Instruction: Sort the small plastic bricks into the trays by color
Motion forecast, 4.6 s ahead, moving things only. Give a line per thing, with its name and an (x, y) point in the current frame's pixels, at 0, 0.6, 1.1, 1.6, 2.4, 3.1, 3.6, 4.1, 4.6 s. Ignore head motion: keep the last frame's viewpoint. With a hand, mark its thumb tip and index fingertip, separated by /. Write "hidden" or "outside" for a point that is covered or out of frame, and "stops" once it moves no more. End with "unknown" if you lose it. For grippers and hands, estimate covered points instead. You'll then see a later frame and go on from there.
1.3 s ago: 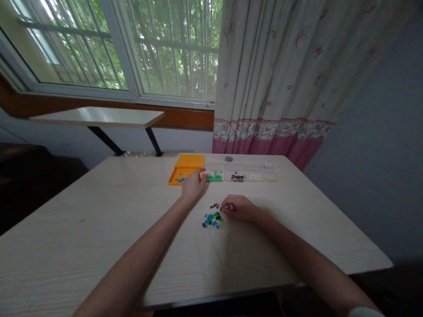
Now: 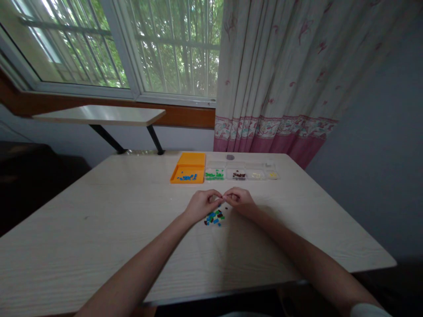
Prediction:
small dark brown brick: (222, 197) (222, 197) (225, 193) (243, 178) hidden hidden hidden hidden hidden
small dark brown brick: (213, 205) (213, 205) (213, 205) (213, 205) (214, 204) (218, 195) (219, 197) (220, 198) (240, 180)
left hand: (222, 200)/(221, 198) (220, 200)/(220, 198) (219, 197)/(219, 194) (209, 197)/(210, 198) (214, 207)/(213, 203) (217, 196)/(217, 200) (219, 197)/(218, 201) (219, 198)/(219, 202) (215, 205)/(217, 203)
right hand: (225, 197)/(224, 198) (224, 200)/(223, 198) (228, 196)/(226, 195) (246, 179)/(244, 177) (245, 172)/(245, 171) (221, 200)/(218, 196) (222, 200)/(221, 199) (223, 201)/(221, 199) (243, 182)/(241, 180)

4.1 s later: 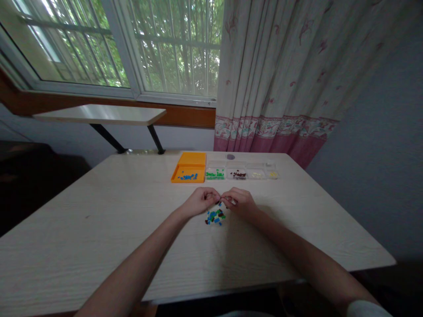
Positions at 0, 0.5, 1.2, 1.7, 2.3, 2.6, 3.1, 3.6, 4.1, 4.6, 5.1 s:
small dark brown brick: (221, 197) (241, 179) (240, 179) hidden hidden hidden hidden hidden hidden hidden hidden
small dark brown brick: hidden hidden hidden (218, 203) (219, 194) (219, 193) (222, 195) (221, 194) (223, 193) (244, 177) (243, 177)
left hand: (220, 198)/(219, 202) (215, 204)/(218, 202) (215, 204)/(219, 200) (215, 204)/(218, 202) (218, 194)/(217, 195) (221, 196)/(220, 197) (221, 198)/(221, 197) (222, 196)/(222, 199) (221, 194)/(221, 197) (216, 203)/(220, 204) (216, 205)/(219, 204)
right hand: (224, 200)/(222, 199) (244, 181)/(242, 179) (243, 182)/(241, 180) (246, 174)/(245, 173) (234, 187)/(230, 184) (222, 200)/(218, 194) (224, 198)/(222, 195) (225, 198)/(222, 196) (227, 195)/(225, 193) (247, 179)/(245, 177) (247, 179)/(245, 177)

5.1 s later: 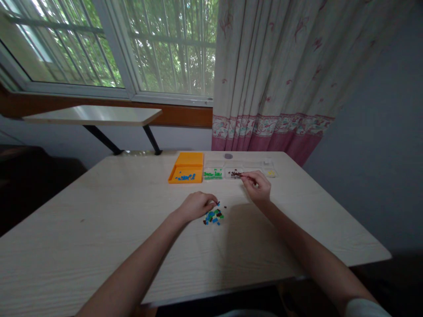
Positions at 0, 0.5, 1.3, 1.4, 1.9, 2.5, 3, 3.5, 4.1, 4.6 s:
small dark brown brick: (216, 203) (216, 203) (219, 192) (219, 192) (220, 192) (238, 177) (239, 177) hidden hidden hidden
left hand: (214, 205)/(217, 204) (214, 203)/(216, 204) (217, 193)/(218, 195) (218, 193)/(218, 196) (218, 194)/(219, 198) (217, 206)/(218, 203) (215, 204)/(217, 204) (204, 199)/(205, 201) (203, 209)/(206, 211) (207, 205)/(207, 206)
right hand: (244, 178)/(242, 176) (246, 173)/(244, 172) (222, 196)/(221, 194) (222, 196)/(221, 195) (224, 194)/(222, 193) (240, 179)/(238, 177) (241, 180)/(239, 178) (246, 170)/(244, 169) (235, 186)/(231, 184) (226, 195)/(222, 195)

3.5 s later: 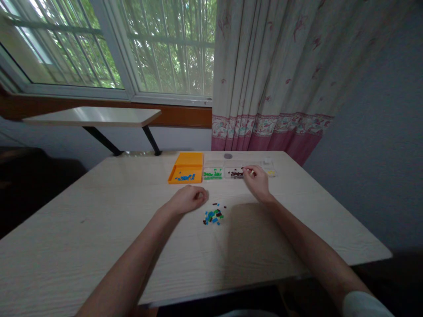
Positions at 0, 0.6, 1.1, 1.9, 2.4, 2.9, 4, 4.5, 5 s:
small white brick: hidden hidden hidden (212, 196) (219, 195) (219, 196) (240, 179) (251, 169) (251, 170)
left hand: (204, 199)/(205, 201) (203, 210)/(206, 211) (207, 205)/(207, 206) (210, 202)/(210, 204) (218, 196)/(218, 198) (219, 197)/(217, 200) (205, 209)/(197, 210) (204, 209)/(201, 210) (203, 205)/(203, 208)
right hand: (245, 170)/(244, 169) (234, 186)/(231, 184) (226, 195)/(222, 195) (225, 196)/(222, 196) (220, 199)/(220, 197) (221, 198)/(220, 198) (242, 180)/(240, 180) (253, 171)/(251, 170) (254, 173)/(252, 171)

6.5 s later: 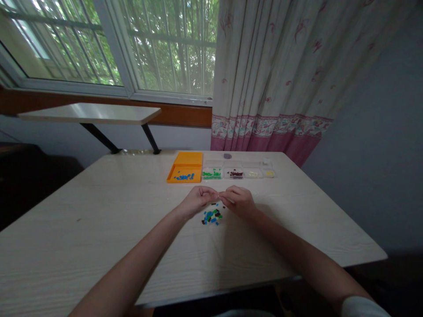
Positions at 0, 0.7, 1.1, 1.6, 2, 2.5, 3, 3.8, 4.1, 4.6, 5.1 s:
small dark brown brick: (219, 195) (219, 195) (219, 196) (237, 180) (239, 178) hidden hidden hidden hidden hidden hidden
dark brown brick piece: hidden hidden hidden (217, 212) (217, 212) (217, 212) (217, 212) (218, 213) (218, 211) (217, 207) (218, 199)
left hand: (219, 197)/(220, 197) (219, 199)/(219, 200) (220, 199)/(219, 200) (211, 194)/(211, 197) (210, 195)/(210, 198) (209, 195)/(209, 198) (206, 195)/(208, 198) (207, 222)/(202, 216) (210, 218)/(204, 215) (215, 209)/(216, 206) (216, 202)/(216, 200)
right hand: (222, 198)/(219, 195) (222, 199)/(220, 197) (222, 199)/(220, 198) (239, 182)/(238, 183) (241, 181)/(240, 182) (249, 172)/(248, 171) (260, 172)/(256, 170) (223, 215)/(218, 213) (221, 214)/(219, 212) (221, 209)/(221, 206) (220, 204)/(220, 197)

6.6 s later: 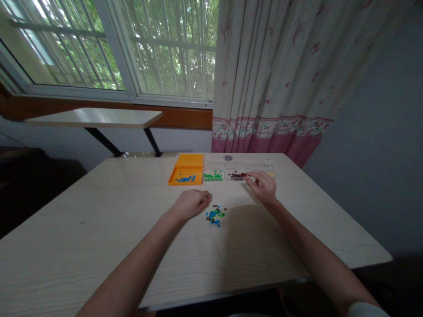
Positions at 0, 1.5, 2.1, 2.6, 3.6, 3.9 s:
small dark brown brick: (215, 207) (215, 207) (216, 205) (222, 200) (221, 198) (229, 189)
left hand: (209, 200)/(207, 201) (210, 201)/(206, 203) (214, 202)/(215, 203) (220, 202)/(219, 201) (219, 200)/(219, 200) (215, 197)/(215, 197)
right hand: (246, 179)/(246, 175) (233, 201)/(231, 203) (223, 201)/(223, 202) (222, 198)/(222, 201) (224, 200)/(222, 198) (231, 192)/(230, 190)

